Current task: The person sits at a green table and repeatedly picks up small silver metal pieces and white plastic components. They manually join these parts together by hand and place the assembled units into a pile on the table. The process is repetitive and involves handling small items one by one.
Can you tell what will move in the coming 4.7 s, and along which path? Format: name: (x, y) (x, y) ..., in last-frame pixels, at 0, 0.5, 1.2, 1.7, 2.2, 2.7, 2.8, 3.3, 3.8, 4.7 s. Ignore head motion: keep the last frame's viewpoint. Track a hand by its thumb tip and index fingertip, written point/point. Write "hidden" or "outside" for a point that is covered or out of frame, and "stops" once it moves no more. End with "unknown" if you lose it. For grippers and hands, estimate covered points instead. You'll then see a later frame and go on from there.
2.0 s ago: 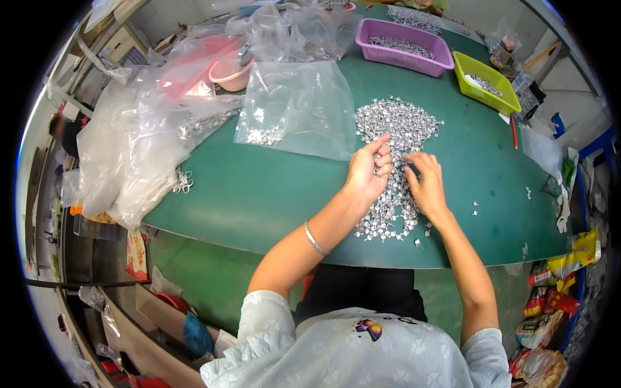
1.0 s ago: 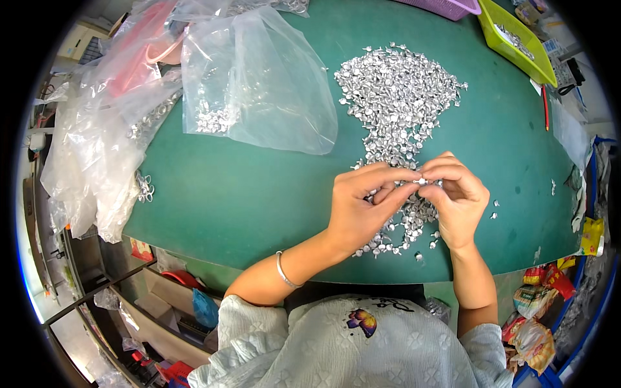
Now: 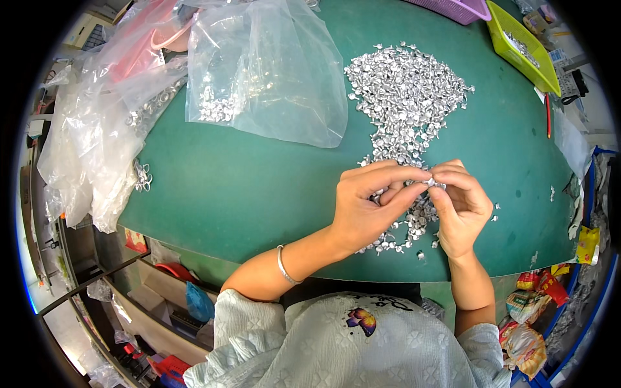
small silver metal piece: (431, 182) (433, 184) (434, 185) (439, 195) (423, 185) hidden hidden hidden hidden hidden
small silver metal piece: hidden hidden hidden hidden hidden (427, 155) (404, 169) (412, 182) (431, 186) (428, 206)
left hand: (418, 190)/(424, 172) (420, 190)/(427, 174) (420, 192)/(426, 177) (424, 197)/(432, 184) (415, 189)/(418, 178) (394, 167)/(395, 164) (394, 165)/(397, 164) (405, 178)/(406, 180) (423, 179)/(425, 193) (410, 201)/(421, 204)
right hand: (426, 190)/(434, 177) (427, 191)/(437, 179) (428, 194)/(436, 182) (431, 203)/(444, 192) (421, 192)/(430, 182) (435, 163)/(431, 150) (420, 185)/(419, 169) (418, 180)/(412, 184) (437, 178)/(429, 192) (432, 214)/(438, 200)

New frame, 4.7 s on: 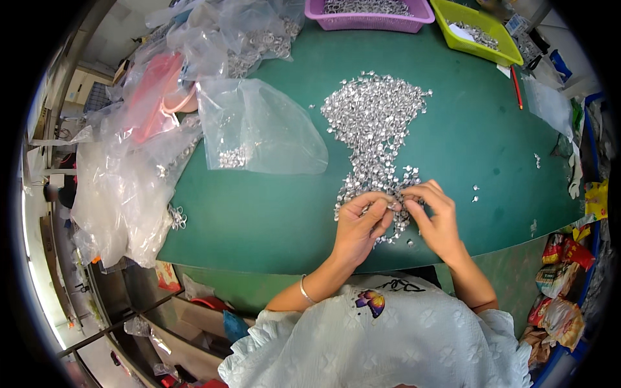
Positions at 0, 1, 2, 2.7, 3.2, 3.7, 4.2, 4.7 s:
small silver metal piece: (398, 201) (474, 192) hidden hidden hidden hidden hidden hidden
small silver metal piece: hidden hidden (424, 195) (422, 246) (430, 251) (437, 254) (445, 261) (450, 262)
handful of silver metal pieces: hidden hidden hidden (386, 254) (396, 254) (405, 254) (408, 260) (413, 262)
left hand: (380, 200)/(391, 201) (412, 210)/(420, 213) (388, 223)/(400, 222) (415, 252)/(418, 241) (420, 252)/(427, 243) (430, 256)/(438, 249) (435, 267)/(442, 258) (439, 265)/(445, 256)
right hand: (406, 206)/(407, 195) (475, 200)/(477, 195) (427, 201)/(429, 196) (424, 250)/(430, 242) (430, 255)/(437, 249) (440, 260)/(448, 252) (445, 266)/(455, 259) (452, 261)/(460, 256)

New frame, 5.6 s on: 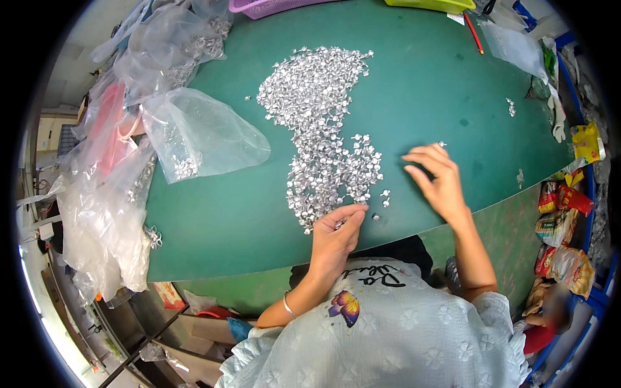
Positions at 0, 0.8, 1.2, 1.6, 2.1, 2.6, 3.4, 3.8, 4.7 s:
small silver metal piece: hidden (374, 195) (377, 214) (383, 225) (391, 236) (401, 243) (423, 261) (421, 268) (394, 208)
handful of silver metal pieces: (340, 224) (345, 215) (348, 227) (352, 233) (359, 238) (368, 240) (387, 247) (386, 251) (366, 211)
left hand: (360, 214)/(366, 209) (374, 206)/(374, 192) (382, 221)/(384, 203) (387, 230)/(390, 212) (397, 238)/(399, 221) (408, 241)/(413, 225) (423, 249)/(436, 239) (424, 253)/(436, 245) (395, 201)/(404, 190)
right hand: (413, 165)/(414, 155) (392, 197)/(391, 188) (395, 217)/(394, 206) (400, 227)/(401, 217) (405, 235)/(409, 226) (414, 241)/(421, 230) (432, 255)/(446, 247) (431, 260)/(446, 253) (409, 206)/(413, 198)

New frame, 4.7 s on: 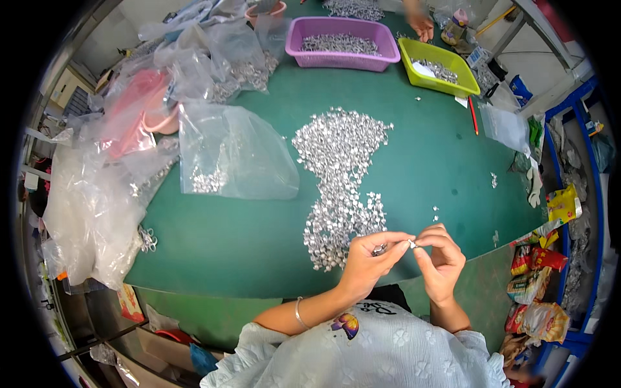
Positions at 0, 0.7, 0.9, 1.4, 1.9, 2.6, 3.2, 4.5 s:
small silver metal piece: (412, 243) (379, 115) (376, 77) (380, 77) (434, 101) (442, 100) stops
small silver metal piece: (418, 98) (418, 98) (418, 98) (418, 98) (418, 98) (419, 96) (401, 222) (445, 300)
handful of silver metal pieces: (378, 250) hidden hidden hidden hidden hidden (358, 235) (397, 293)
left hand: (404, 244)/(409, 237) (359, 208)/(366, 204) (358, 210)/(364, 206) (352, 211)/(359, 206) (350, 212)/(356, 206) (352, 211)/(359, 205) (388, 231)/(388, 212) (426, 296)/(436, 288)
right hand: (413, 248)/(418, 241) (383, 118)/(382, 119) (380, 82)/(380, 84) (384, 80)/(385, 81) (438, 105)/(440, 105) (421, 102)/(420, 96) (409, 223)/(399, 217) (436, 301)/(449, 291)

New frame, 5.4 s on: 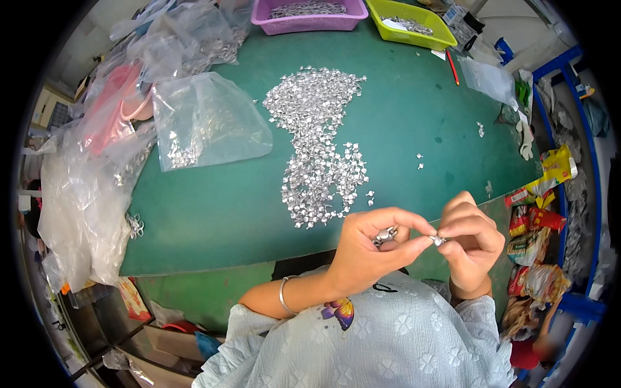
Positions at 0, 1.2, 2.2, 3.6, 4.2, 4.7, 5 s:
small silver metal piece: hidden hidden (369, 193) (387, 214) (389, 216) stops
handful of silver metal pieces: (385, 236) (337, 209) (337, 211) (344, 226) (347, 228) stops
left hand: (420, 240)/(425, 232) (357, 200)/(359, 197) (367, 205)/(366, 187) (381, 224)/(380, 203) (384, 225)/(383, 204) stops
right hand: (431, 245)/(438, 231) (437, 147)/(438, 140) (378, 194)/(379, 186) (388, 213)/(392, 203) (391, 215)/(394, 205) stops

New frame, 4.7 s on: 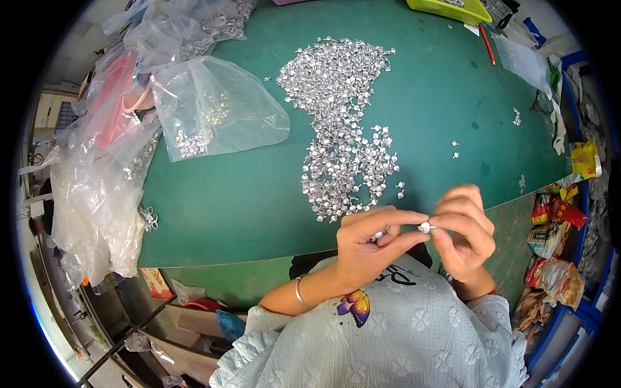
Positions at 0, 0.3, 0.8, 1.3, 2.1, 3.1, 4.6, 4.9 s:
small silver metal piece: hidden hidden hidden hidden hidden (398, 178) (412, 203) (412, 203)
handful of silver metal pieces: (376, 236) (376, 237) (377, 237) (378, 237) hidden (365, 195) (372, 212) (371, 213)
left hand: (417, 235)/(419, 214) (417, 236)/(420, 216) (418, 236)/(421, 216) (419, 236)/(419, 217) (380, 197)/(382, 211) (394, 190)/(393, 172) (406, 208)/(408, 193) (405, 209)/(406, 195)
right hand: (427, 227)/(432, 218) (427, 229)/(433, 221) (427, 229)/(433, 221) (428, 229)/(433, 220) (409, 168)/(409, 164) (406, 186)/(408, 172) (417, 205)/(415, 197) (417, 209)/(423, 198)

